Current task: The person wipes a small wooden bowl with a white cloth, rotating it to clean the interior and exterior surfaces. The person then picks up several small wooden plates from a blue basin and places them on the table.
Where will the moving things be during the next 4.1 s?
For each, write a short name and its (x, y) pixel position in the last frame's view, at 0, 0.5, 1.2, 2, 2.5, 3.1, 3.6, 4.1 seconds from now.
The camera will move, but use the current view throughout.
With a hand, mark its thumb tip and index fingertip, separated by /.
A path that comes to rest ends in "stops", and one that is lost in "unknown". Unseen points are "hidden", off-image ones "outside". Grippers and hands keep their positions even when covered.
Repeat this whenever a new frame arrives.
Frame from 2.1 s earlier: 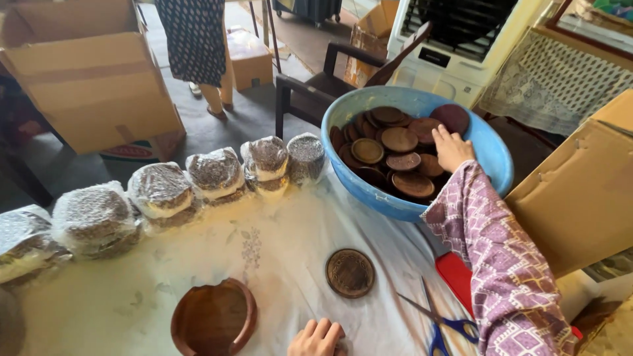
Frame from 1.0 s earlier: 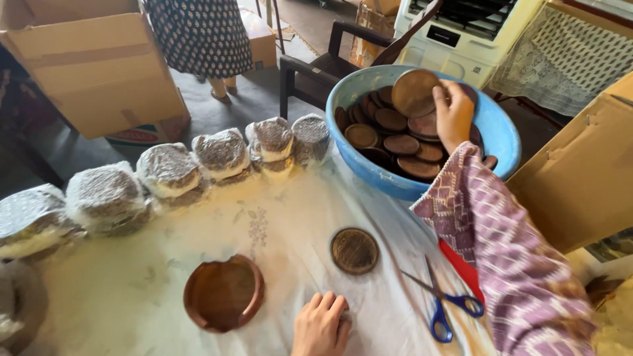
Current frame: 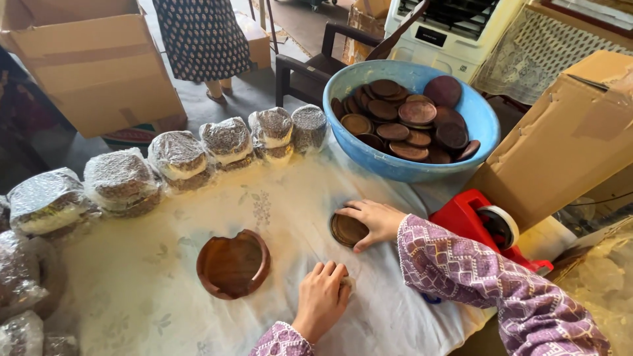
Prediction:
dark purplish wooden plate: (442, 92) (442, 92) (442, 92) (442, 92) (440, 88) (397, 88) (354, 205) (356, 231)
right hand: (358, 252)/(338, 208) (358, 234)/(336, 197) (438, 92)/(430, 108) (427, 109)/(435, 97) (439, 97)/(469, 86) (413, 88)/(411, 86) (377, 221)/(354, 209) (367, 262)/(344, 211)

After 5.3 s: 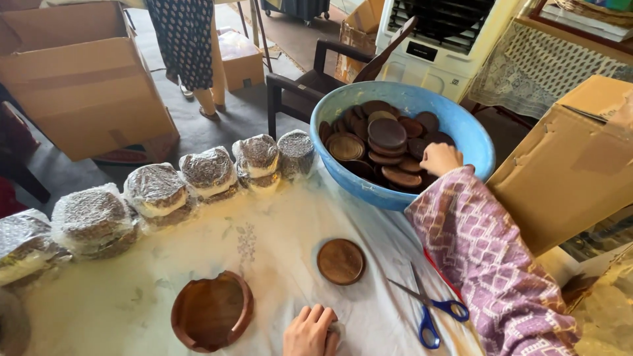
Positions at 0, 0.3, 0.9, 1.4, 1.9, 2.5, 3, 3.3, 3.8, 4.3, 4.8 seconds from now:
reddish-brown wooden plate: hidden hidden (399, 131) (342, 258) (333, 264) (343, 261) (343, 261) (343, 261) (343, 261) (343, 261) hidden
brown wooden plate: (402, 176) (402, 176) (402, 176) (402, 176) (402, 176) (402, 176) (402, 176) (402, 176) (354, 143) (344, 158) (341, 263)
right hand: (426, 163)/(427, 162) (403, 160)/(408, 153) (414, 130)/(416, 129) (364, 282)/(352, 273) (342, 300)/(312, 266) (396, 159)/(390, 154) (401, 169)/(390, 145) (401, 140)/(398, 135) (367, 159)/(361, 147) (365, 184)/(361, 177) (350, 277)/(348, 249)

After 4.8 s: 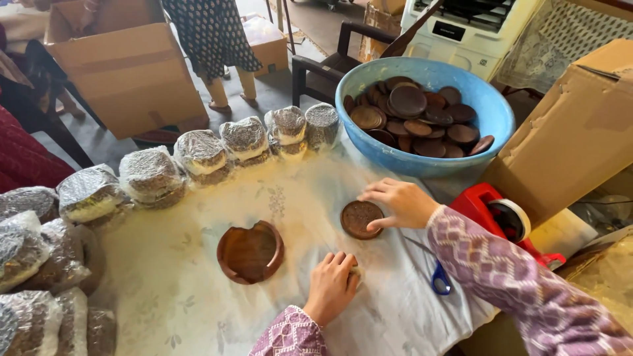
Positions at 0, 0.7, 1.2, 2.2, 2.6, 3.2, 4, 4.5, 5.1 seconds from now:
tan wooden plate with grooved rim: (367, 117) (367, 117) (367, 117) (398, 121) (403, 103) (375, 215) (366, 220) (363, 218) (370, 219)
right hand: (370, 222)/(368, 199) (372, 242)/(341, 211) (384, 249)/(346, 205) (390, 114)/(402, 104) (394, 104)/(398, 92) (370, 205)/(368, 195) (381, 249)/(347, 217) (378, 241)/(341, 213) (423, 120)/(414, 127)

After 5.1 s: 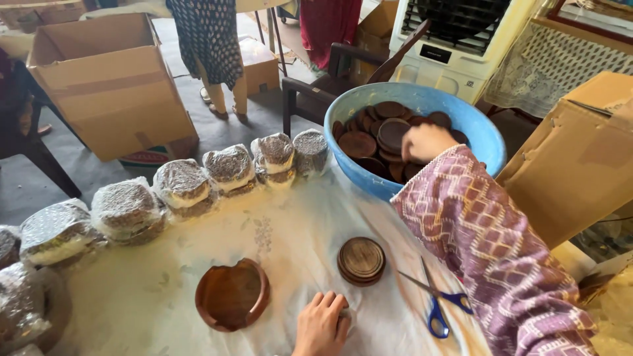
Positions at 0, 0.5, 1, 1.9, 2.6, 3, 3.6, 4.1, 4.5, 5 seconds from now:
dark purplish wooden plate: (395, 133) (397, 113) (388, 121) stops
right hand: (414, 152)/(405, 159) (411, 156)/(397, 133) (412, 134)/(405, 129) (419, 136)/(418, 131) (397, 181)/(392, 153) (400, 182)/(398, 155) (415, 151)/(408, 138) (443, 117)/(453, 99) (423, 159)/(421, 148) (429, 136)/(422, 133)

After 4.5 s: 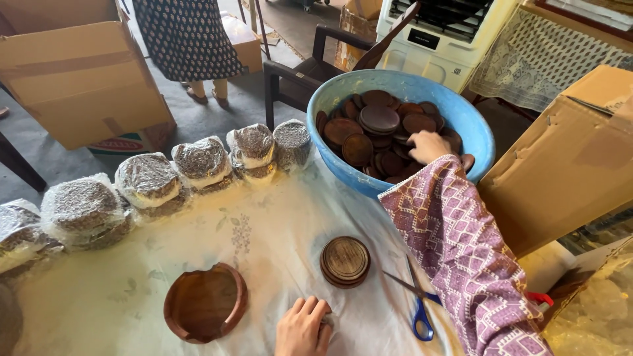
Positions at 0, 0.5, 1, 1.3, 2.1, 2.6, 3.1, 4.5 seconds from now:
light golden wooden plate: hidden hidden (386, 126) (349, 240) (331, 276) (332, 277) (336, 272) (432, 115)
right hand: (407, 158)/(405, 147) (414, 135)/(406, 132) (407, 113)/(411, 104) (356, 222)/(349, 210) (350, 305)/(310, 259) (353, 298)/(316, 257) (349, 304)/(315, 242) (412, 178)/(408, 171)

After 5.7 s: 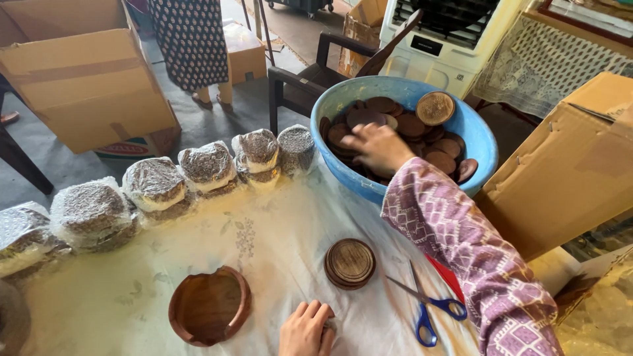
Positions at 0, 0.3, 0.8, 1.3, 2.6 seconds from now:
dark brown wooden plate: (342, 135) (342, 135) (342, 137) (384, 115) (351, 271)
right hand: (358, 152)/(353, 130) (365, 165)/(344, 153) (358, 151)/(344, 142) (373, 148)/(382, 144) (360, 304)/(357, 282)

